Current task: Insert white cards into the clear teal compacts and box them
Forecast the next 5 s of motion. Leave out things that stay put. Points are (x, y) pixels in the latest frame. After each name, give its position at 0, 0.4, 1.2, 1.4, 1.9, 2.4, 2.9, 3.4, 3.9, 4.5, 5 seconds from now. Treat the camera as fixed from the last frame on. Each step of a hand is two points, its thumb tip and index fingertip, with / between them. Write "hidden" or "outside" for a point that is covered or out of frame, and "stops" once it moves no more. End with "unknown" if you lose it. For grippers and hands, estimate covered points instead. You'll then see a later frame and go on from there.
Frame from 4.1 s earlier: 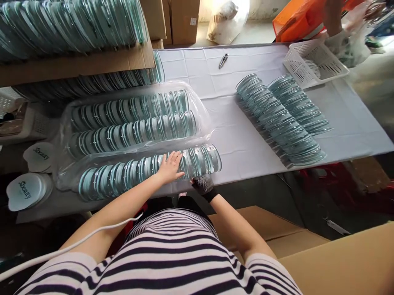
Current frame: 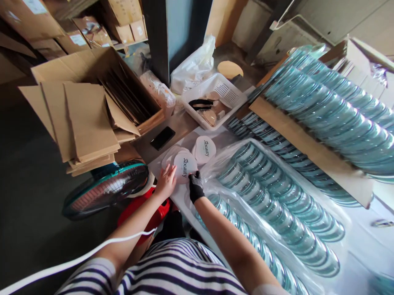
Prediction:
bunch of white printed cards: (185, 166) (184, 167) (185, 168) (175, 190) (177, 200) (205, 214) (258, 281) outside outside outside outside
white printed card: hidden hidden hidden hidden hidden hidden (258, 280) outside outside outside outside
left hand: (175, 177)/(178, 166) (176, 177)/(177, 167) (176, 181)/(174, 167) (168, 190)/(164, 175) (174, 199)/(177, 194) (199, 202)/(202, 201) (256, 276)/(252, 260) outside outside outside outside/(297, 294)
right hand: (190, 174)/(191, 171) (193, 173)/(194, 171) (187, 176)/(188, 171) (187, 194)/(183, 189) (179, 203)/(180, 201) (217, 216)/(218, 195) (270, 291)/(265, 274) outside outside outside outside

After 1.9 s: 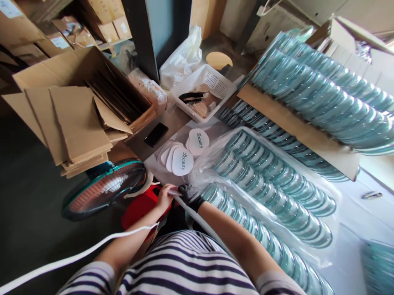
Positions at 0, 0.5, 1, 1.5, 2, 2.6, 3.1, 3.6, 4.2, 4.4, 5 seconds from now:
bunch of white printed cards: (175, 193) (200, 200) (254, 253) outside outside outside (296, 274) (320, 273) (323, 281) (320, 278) outside
white printed card: hidden hidden (256, 256) outside outside outside (311, 288) outside outside outside hidden
left hand: (172, 192)/(175, 187) (195, 191)/(198, 190) (253, 252)/(249, 239) outside outside outside (307, 285)/(292, 264) (323, 279)/(315, 265) (328, 285)/(317, 271) (326, 283)/(313, 268) outside/(330, 284)
right hand: (177, 195)/(178, 193) (211, 200)/(210, 181) (267, 263)/(262, 250) outside outside outside outside/(315, 292) outside outside outside outside

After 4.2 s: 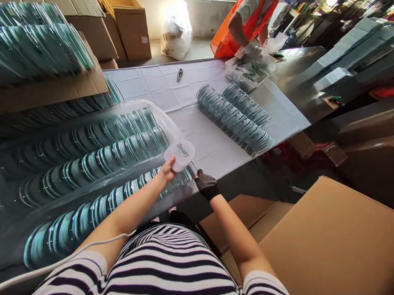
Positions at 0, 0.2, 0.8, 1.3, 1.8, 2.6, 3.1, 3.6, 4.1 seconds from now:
bunch of white printed cards: (180, 154) (180, 154) (181, 156) (165, 160) (165, 159) (167, 161) (157, 169) (153, 162) (154, 163)
white printed card: hidden hidden (184, 154) (197, 161) (183, 174) hidden hidden hidden hidden
white printed card: hidden hidden hidden hidden hidden (170, 158) (171, 172) (171, 185) hidden
left hand: (176, 156)/(177, 153) (176, 156)/(177, 153) (179, 158)/(177, 154) (162, 163)/(161, 159) (162, 162)/(162, 159) (164, 163)/(163, 159) (156, 169)/(156, 165) (150, 165)/(149, 161) (151, 165)/(149, 162)
right hand: (196, 175)/(197, 174) (195, 173)/(194, 175) (200, 159)/(200, 155) (201, 168)/(201, 168) (185, 183)/(188, 180) (183, 173)/(183, 171) unknown

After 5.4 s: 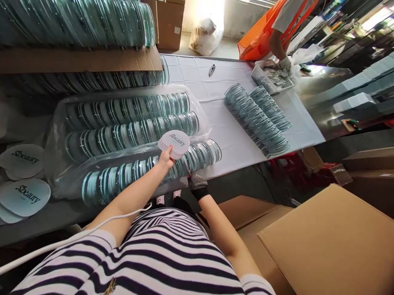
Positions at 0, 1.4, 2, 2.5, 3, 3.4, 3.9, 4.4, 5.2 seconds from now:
bunch of white printed cards: (174, 143) (165, 152) (159, 148) (161, 150) (162, 151) (161, 152) (148, 148) stops
white printed card: hidden (174, 146) (188, 183) (177, 171) hidden hidden hidden hidden hidden
white printed card: hidden hidden hidden hidden (165, 149) (165, 150) (177, 166) (165, 174) hidden
left hand: (172, 146)/(171, 143) (170, 151)/(167, 148) (156, 150)/(155, 147) (159, 152)/(158, 148) (159, 152)/(157, 148) (160, 153)/(158, 148) (146, 151)/(146, 147) stops
right hand: (190, 177)/(191, 176) (180, 152)/(179, 142) (193, 188)/(193, 186) (181, 176)/(184, 176) (174, 176)/(173, 176) (178, 155)/(180, 148) (178, 176)/(180, 175) (165, 181)/(168, 180) (165, 159)/(166, 155)

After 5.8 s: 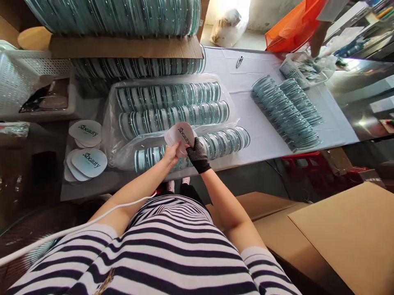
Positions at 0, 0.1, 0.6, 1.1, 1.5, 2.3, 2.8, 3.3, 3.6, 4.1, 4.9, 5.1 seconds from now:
bunch of white printed cards: (178, 138) (180, 140) (175, 137) (175, 138) (174, 138) (163, 137) (161, 139) (161, 139) (161, 139) (160, 139) (145, 139) (143, 139)
white printed card: (185, 134) (187, 136) (186, 161) hidden hidden hidden hidden hidden hidden hidden hidden hidden
white printed card: hidden hidden hidden hidden (177, 135) (186, 167) (175, 166) hidden hidden hidden hidden hidden
white printed card: hidden hidden hidden hidden hidden hidden hidden hidden (165, 136) (165, 137) (162, 160) (162, 159)
left hand: (181, 140)/(180, 137) (180, 140)/(179, 137) (173, 139)/(173, 136) (173, 139)/(172, 136) (173, 138)/(171, 135) (162, 138)/(160, 136) (159, 140)/(158, 137) (160, 140)/(159, 138) (161, 139)/(159, 137) (164, 141)/(162, 137) (144, 139)/(142, 137) (143, 139)/(141, 138)
right hand: (189, 143)/(190, 136) (196, 143)/(195, 141) (189, 173)/(189, 170) (187, 164)/(187, 165) (185, 158)/(183, 160) (190, 173)/(191, 166) (177, 169)/(179, 168) (173, 168)/(171, 170) (173, 162)/(172, 164) (171, 146)/(170, 138) (166, 168)/(167, 167) (166, 165)/(167, 166)

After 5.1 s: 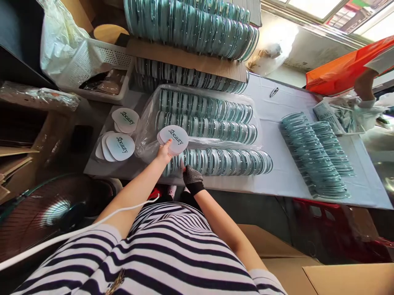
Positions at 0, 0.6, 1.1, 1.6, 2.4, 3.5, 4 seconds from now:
bunch of white printed cards: (173, 139) (173, 140) (176, 145) (115, 145) stops
white printed card: hidden (176, 138) (181, 143) (199, 166) (171, 166) hidden hidden
left hand: (172, 139)/(170, 137) (172, 140)/(170, 138) (179, 146)/(177, 143) (115, 145)/(88, 140) (165, 153)/(163, 148) (168, 156)/(162, 149) (172, 163)/(165, 154)
right hand: (185, 170)/(184, 170) (181, 164)/(179, 167) (185, 151)/(183, 145) (203, 171)/(206, 165) (172, 172)/(173, 170) (168, 176)/(166, 175) (266, 162)/(270, 159)

